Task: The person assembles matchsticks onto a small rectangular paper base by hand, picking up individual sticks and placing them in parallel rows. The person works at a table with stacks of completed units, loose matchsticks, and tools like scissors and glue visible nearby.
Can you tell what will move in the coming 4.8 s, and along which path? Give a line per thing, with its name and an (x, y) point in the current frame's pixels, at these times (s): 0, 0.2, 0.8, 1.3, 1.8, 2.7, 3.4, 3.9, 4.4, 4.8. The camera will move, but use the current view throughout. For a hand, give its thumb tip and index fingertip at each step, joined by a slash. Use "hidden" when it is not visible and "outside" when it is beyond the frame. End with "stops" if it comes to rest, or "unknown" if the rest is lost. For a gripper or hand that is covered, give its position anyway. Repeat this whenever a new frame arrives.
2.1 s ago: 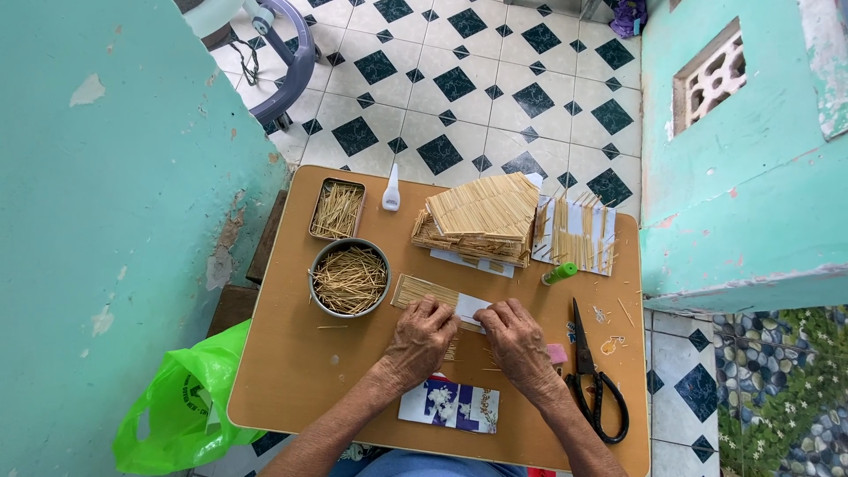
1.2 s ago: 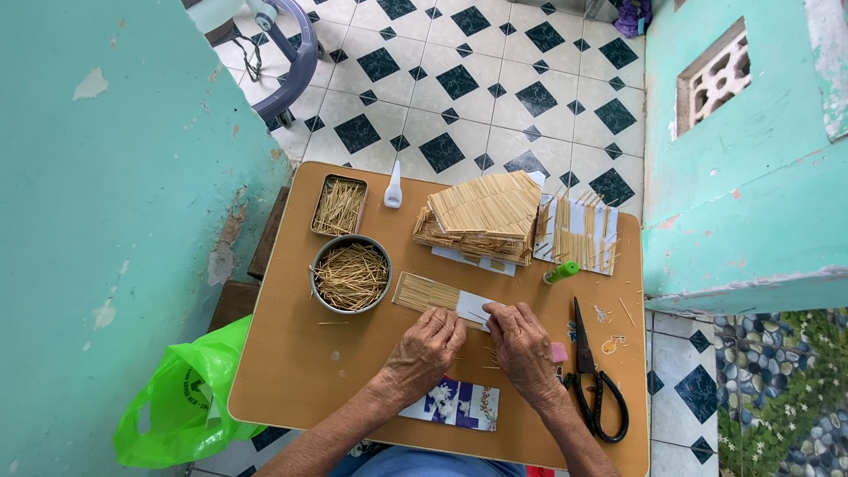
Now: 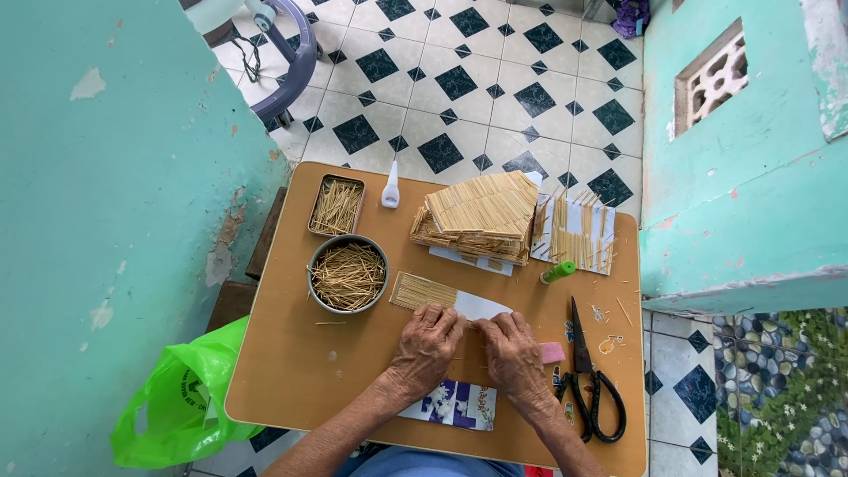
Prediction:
single thin matchstick: hidden hidden hidden hidden hidden (482, 308) (485, 290) stops
left hand: (446, 335)/(462, 314) (444, 338)/(461, 313) (436, 328)/(454, 305) (438, 322)/(450, 304) (440, 326)/(452, 309) (449, 319)/(453, 304) (447, 298)/(448, 292) (447, 293)/(451, 285) (447, 307)/(449, 301) (453, 320)/(454, 319)
right hand: (487, 333)/(479, 319) (491, 328)/(484, 316) (483, 322)/(476, 311) (477, 321)/(471, 313) (476, 321)/(469, 313) (497, 316)/(490, 311) (500, 297)/(494, 292) (473, 351)/(473, 349) (466, 388)/(462, 384) (465, 401)/(466, 396)

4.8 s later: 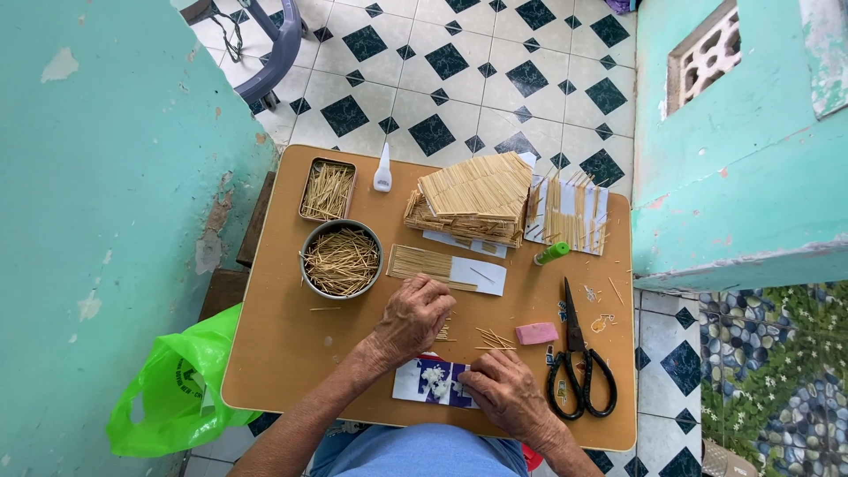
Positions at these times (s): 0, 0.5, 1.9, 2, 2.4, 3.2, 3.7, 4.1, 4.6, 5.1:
left hand: (449, 303)/(450, 302) (446, 304)/(448, 305) (442, 288)/(446, 285) stops
right hand: (462, 382)/(463, 377) (470, 373)/(471, 375) (477, 286)/(457, 279) (477, 285)/(457, 279) (477, 282)/(461, 277) (479, 276)/(469, 277) (479, 279)/(464, 283) (479, 274)/(463, 278) (486, 279)/(469, 278) (484, 281)/(473, 280)

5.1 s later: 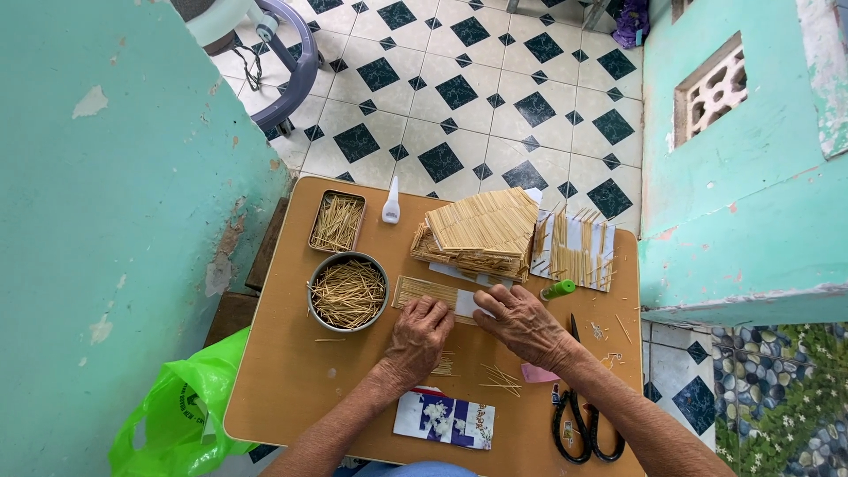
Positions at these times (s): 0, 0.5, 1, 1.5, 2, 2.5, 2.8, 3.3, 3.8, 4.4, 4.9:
right hand: (488, 316)/(476, 316) (508, 319)/(491, 312) (495, 309)/(503, 312) (483, 313)/(491, 317) (479, 312)/(487, 314) (477, 314)/(485, 316) (478, 312)/(485, 315) (483, 317)/(485, 318) (495, 333)/(489, 309) (486, 332)/(473, 300) (494, 340)/(481, 311)

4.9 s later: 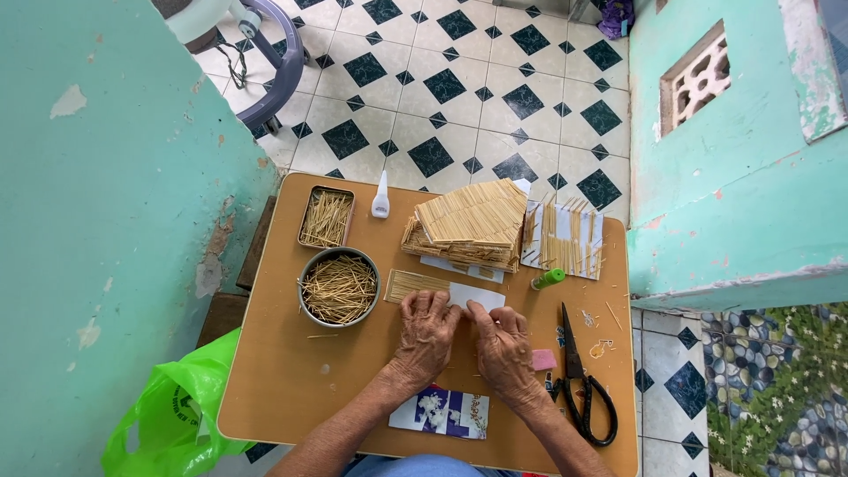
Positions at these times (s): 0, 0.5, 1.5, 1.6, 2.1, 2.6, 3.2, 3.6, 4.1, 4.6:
left hand: (445, 326)/(456, 311) (436, 332)/(459, 301) (424, 323)/(447, 296) (424, 320)/(448, 295) (422, 308)/(440, 290) (418, 357)/(431, 344) (429, 352)/(426, 356) (429, 358)/(426, 360) (417, 355)/(425, 361) (436, 355)/(444, 358)
right hand: (488, 329)/(474, 302) (487, 328)/(470, 297) (484, 318)/(473, 297) (483, 319)/(471, 298) (461, 337)/(457, 327) (436, 346)/(446, 346) (438, 352)/(445, 354) (442, 357)/(444, 355) (453, 355)/(469, 364) (467, 360)/(471, 347)

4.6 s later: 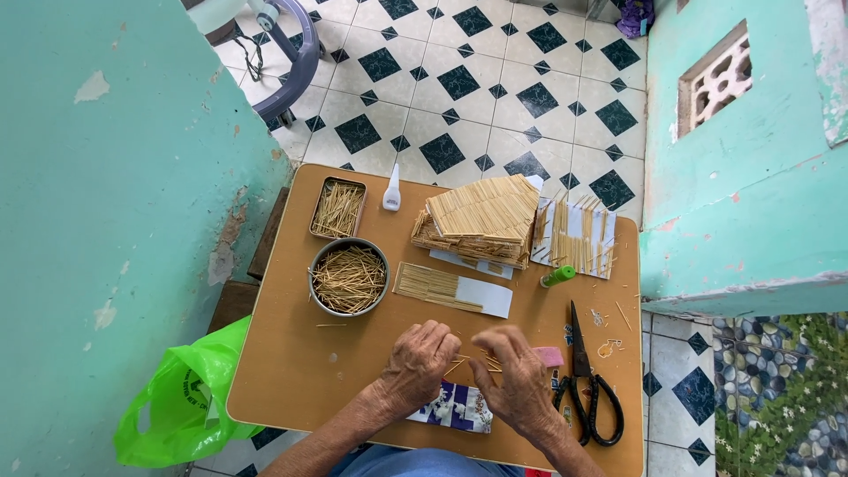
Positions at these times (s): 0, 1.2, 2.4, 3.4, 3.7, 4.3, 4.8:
left hand: (443, 348)/(451, 351) (450, 308)/(455, 297) (450, 315)/(461, 301) (451, 314)/(461, 296) (451, 316)/(463, 296) (468, 329)/(472, 299) (468, 328)/(473, 298)
right hand: (474, 354)/(478, 341) (487, 304)/(490, 307) (485, 301)/(483, 301) (478, 312)/(477, 287) (467, 321)/(465, 294) (471, 325)/(472, 292) (474, 326)/(474, 292)

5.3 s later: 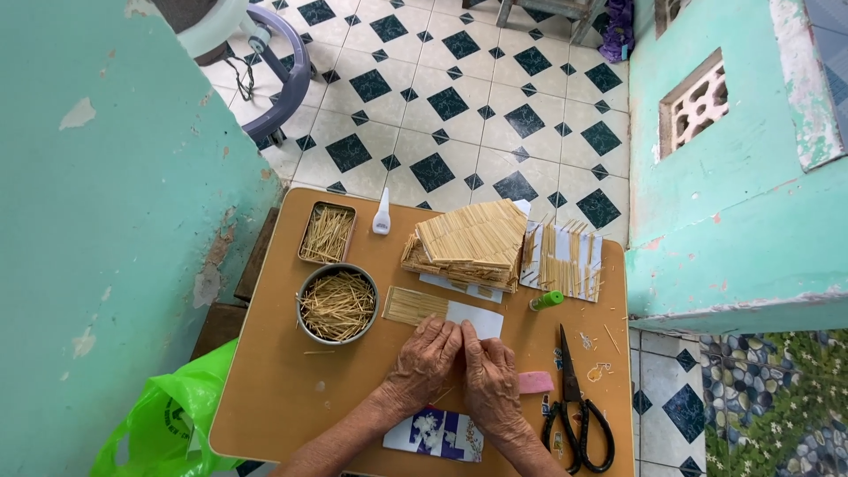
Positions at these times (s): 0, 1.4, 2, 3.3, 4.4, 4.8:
left hand: (456, 348)/(463, 325) (419, 351)/(431, 343) (435, 380)/(436, 376) (437, 377)/(433, 373) stops
right hand: (472, 356)/(470, 323) (445, 385)/(440, 375) (460, 382)/(457, 379) (463, 387)/(453, 368) (458, 389)/(454, 377) (454, 398)/(455, 376)

